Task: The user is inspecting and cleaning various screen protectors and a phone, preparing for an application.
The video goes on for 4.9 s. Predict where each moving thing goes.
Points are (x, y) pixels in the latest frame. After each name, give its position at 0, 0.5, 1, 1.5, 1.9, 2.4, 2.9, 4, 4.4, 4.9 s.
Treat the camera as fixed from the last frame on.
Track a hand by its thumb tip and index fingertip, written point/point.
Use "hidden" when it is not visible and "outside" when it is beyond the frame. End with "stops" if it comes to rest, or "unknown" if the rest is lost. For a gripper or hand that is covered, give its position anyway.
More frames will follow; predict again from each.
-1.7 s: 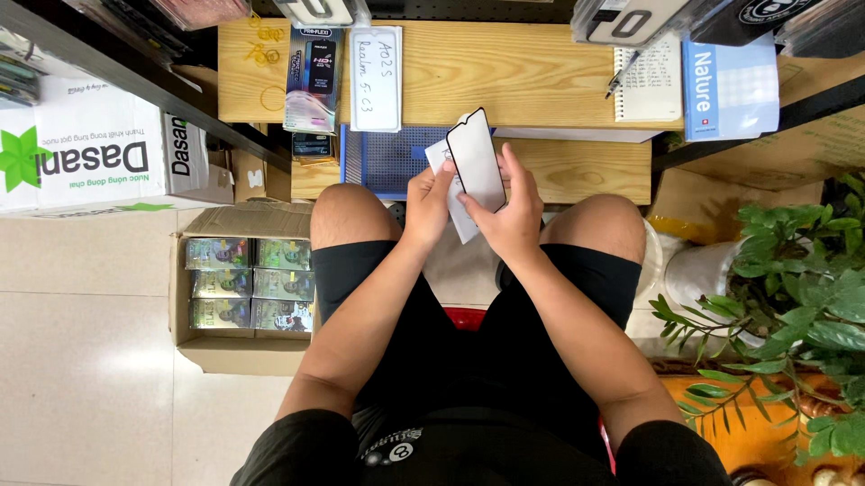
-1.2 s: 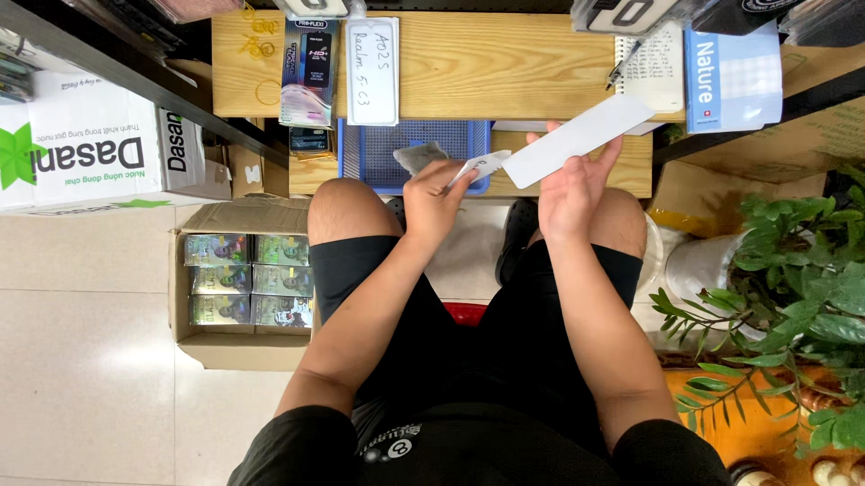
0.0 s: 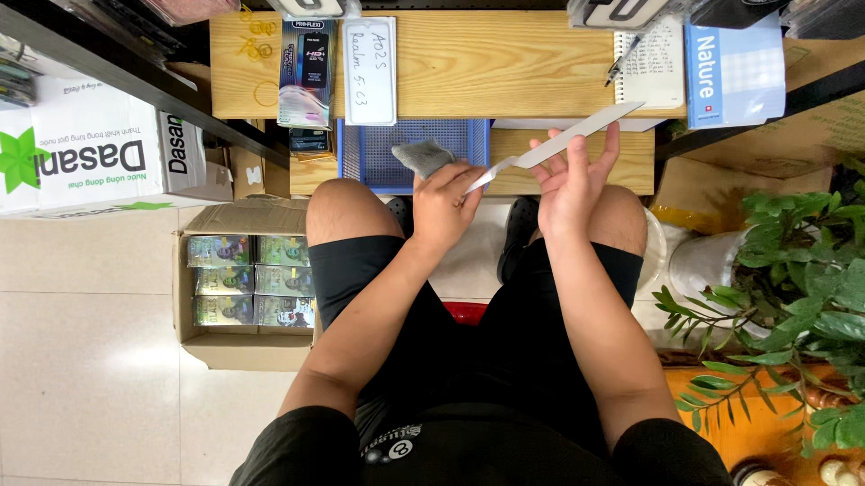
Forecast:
black-edged glass screen protector: (578, 134) (555, 141) (560, 154) (580, 134) (566, 131) (571, 130) (563, 132) (496, 144) (489, 152) (482, 176)
white labeled protector sleeve: (488, 177) (484, 176) (487, 222) (478, 213) (489, 178) (488, 179) (487, 184) (477, 188) (479, 186) (481, 179)
gray cleaning cloth: (422, 157) (419, 161) (448, 165) (436, 164) (427, 162) (424, 162) (428, 164) hidden hidden hidden
left hand: (480, 179)/(486, 173) (478, 176)/(479, 179) (476, 194)/(488, 166) (481, 190)/(473, 192) (479, 184)/(485, 184) (477, 186)/(484, 181) (480, 184)/(487, 184) (478, 178)/(467, 173) (478, 181)/(467, 172) (473, 168)/(466, 162)
right hand: (578, 140)/(613, 128) (568, 150)/(587, 116) (593, 175)/(549, 117) (591, 152)/(594, 100) (554, 138)/(614, 118) (562, 135)/(617, 122) (549, 137)/(611, 121) (508, 170)/(507, 169) (512, 167)/(509, 169) (517, 160)/(512, 161)

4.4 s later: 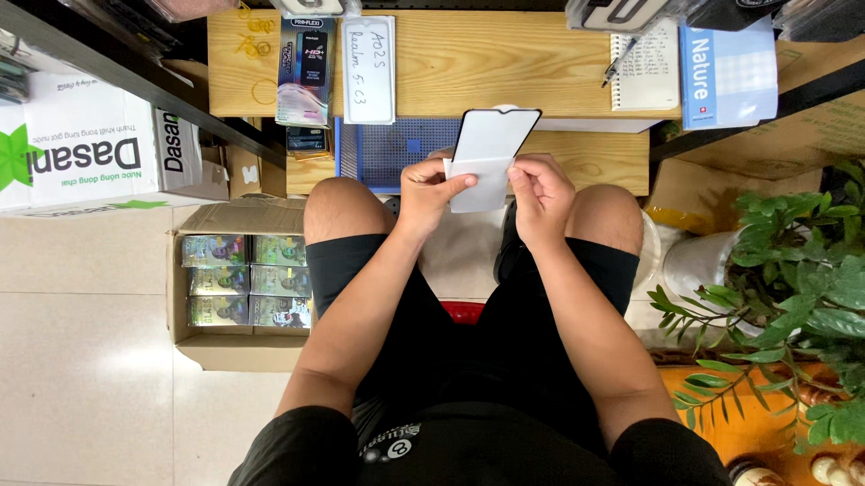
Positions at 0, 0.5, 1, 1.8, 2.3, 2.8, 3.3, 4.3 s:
black-edged glass screen protector: (489, 151) (481, 175) hidden hidden hidden hidden hidden hidden
white labeled protector sleeve: (480, 185) (481, 178) (484, 116) (473, 72) stops
white labeled protector sleeve: hidden hidden hidden (370, 71) (375, 90) (506, 153) (432, 201) (460, 239)
gray cleaning cloth: hidden hidden (438, 191) (414, 170) (410, 174) (463, 231) (473, 194) (502, 256)
left hand: (478, 180)/(467, 171) (472, 168)/(466, 162) (415, 139)/(428, 137) (376, 111)/(380, 136) (384, 127)/(394, 146) (425, 176)/(467, 169) (393, 153)/(463, 146) (438, 179)/(499, 214)
right hand: (512, 166)/(509, 168) (517, 160)/(511, 160) (499, 157)/(495, 157) (501, 104)/(512, 98) (494, 137)/(489, 139) (524, 160)/(518, 157) (446, 229)/(442, 244) (527, 175)/(502, 156)

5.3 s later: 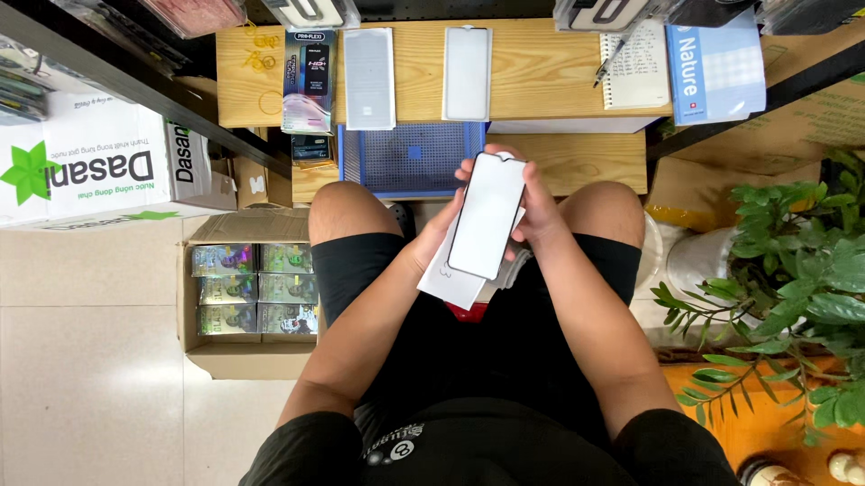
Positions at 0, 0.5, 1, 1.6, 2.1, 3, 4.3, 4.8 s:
white labeled protector sleeve: (457, 267) (449, 255) (422, 251) hidden hidden hidden hidden hidden
black-edged glass screen protector: (487, 216) (464, 235) (450, 216) (422, 192) (446, 212) (444, 207) (405, 185) (415, 188)
gray cleaning cloth: (510, 270) (504, 256) (486, 224) (466, 189) hidden hidden (451, 173) (459, 175)
left hand: (463, 185)/(519, 211) (447, 177)/(498, 194) (432, 157)/(480, 164) (383, 157)/(430, 129) (440, 149)/(486, 159) (430, 156)/(472, 170) (369, 149)/(418, 140) (378, 152)/(407, 119)
right hand: (534, 162)/(489, 145) (504, 183)/(474, 161) (468, 212)/(454, 159) (427, 297)/(402, 255) (447, 232)/(424, 185) (468, 195)/(472, 139) (444, 268)/(428, 229) (423, 273)/(400, 235)

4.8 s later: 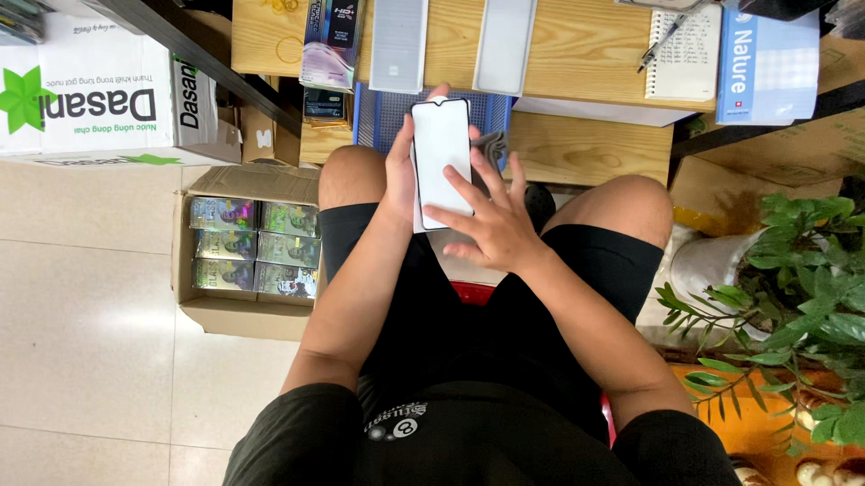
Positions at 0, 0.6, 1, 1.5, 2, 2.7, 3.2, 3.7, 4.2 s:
white labeled protector sleeve: hidden hidden hidden (471, 200) (467, 199) (444, 190) (429, 185) hidden hidden
black-edged glass screen protector: (442, 162) (449, 170) (471, 192) (481, 196) (482, 194) (451, 168) (434, 151) (475, 186) (482, 194)
left hand: (408, 118)/(442, 86) (422, 122)/(461, 103) (456, 131)/(501, 124) (490, 153)/(506, 130) (475, 141)/(489, 123) (422, 117)/(447, 105) (393, 112)/(429, 93) (464, 133)/(503, 132) (478, 156)/(503, 159)
right hand: (443, 252)/(423, 210) (444, 280)/(416, 234) (469, 215)/(453, 164) (488, 201)/(481, 138) (487, 201)/(476, 143) (462, 268)/(443, 218) (490, 248)/(469, 199) (461, 221)/(447, 170) (486, 193)/(488, 133)

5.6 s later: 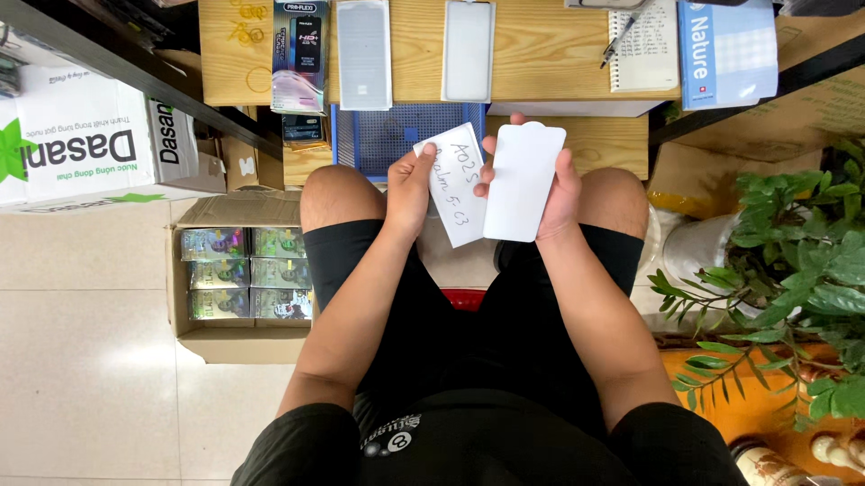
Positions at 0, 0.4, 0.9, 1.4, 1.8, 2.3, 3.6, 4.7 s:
white labeled protector sleeve: (457, 185) (455, 180) (449, 175) (464, 163) (465, 160) (435, 171) stops
black-edged glass screen protector: (522, 182) (509, 179) (502, 180) (479, 169) (480, 163) (457, 169) (420, 169) (439, 182)
gray cleaning cloth: hidden hidden hidden hidden hidden hidden (466, 167) (513, 156)
left hand: (433, 147)/(446, 159) (430, 146)/(444, 161) (423, 144)/(437, 163) (453, 167)/(467, 177) (470, 171)/(480, 174) (426, 139)/(440, 145) (371, 140)/(443, 136) (408, 142)/(462, 148)
right hand: (570, 151)/(513, 117) (549, 145)/(499, 121) (534, 150)/(493, 121) (452, 180)/(488, 136) (460, 171)/(486, 156) (486, 160)/(481, 145) (495, 158)/(485, 171) (508, 153)/(522, 146)

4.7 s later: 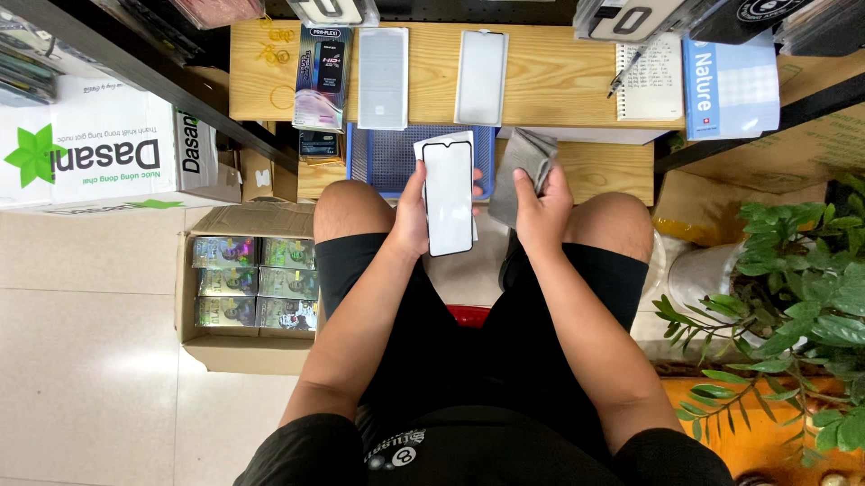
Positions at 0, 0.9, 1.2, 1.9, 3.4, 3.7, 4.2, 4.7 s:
white labeled protector sleeve: (442, 182) (419, 163) (450, 178) (462, 180) (453, 171) (446, 154) (475, 153) (415, 153)
black-edged glass screen protector: (449, 197) (426, 176) (454, 201) (463, 205) (464, 222) (449, 211) (456, 224) (423, 172)
gray cleaning cloth: (522, 175) (435, 241) (487, 205) (482, 203) (479, 171) (463, 184) (472, 178) (437, 224)
left hand: (422, 158)/(472, 166) (395, 147)/(445, 147) (435, 165)/(471, 164) (449, 176)/(479, 175) (458, 175)/(482, 177) (431, 174)/(454, 178) (434, 169)/(465, 173) (391, 151)/(442, 146)
right hand: (516, 172)/(530, 166) (440, 247)/(415, 239) (489, 190)/(490, 182) (477, 185)/(495, 193) (474, 182)/(470, 161) (442, 214)/(429, 195) (454, 197)/(448, 168) (425, 258)/(409, 235)

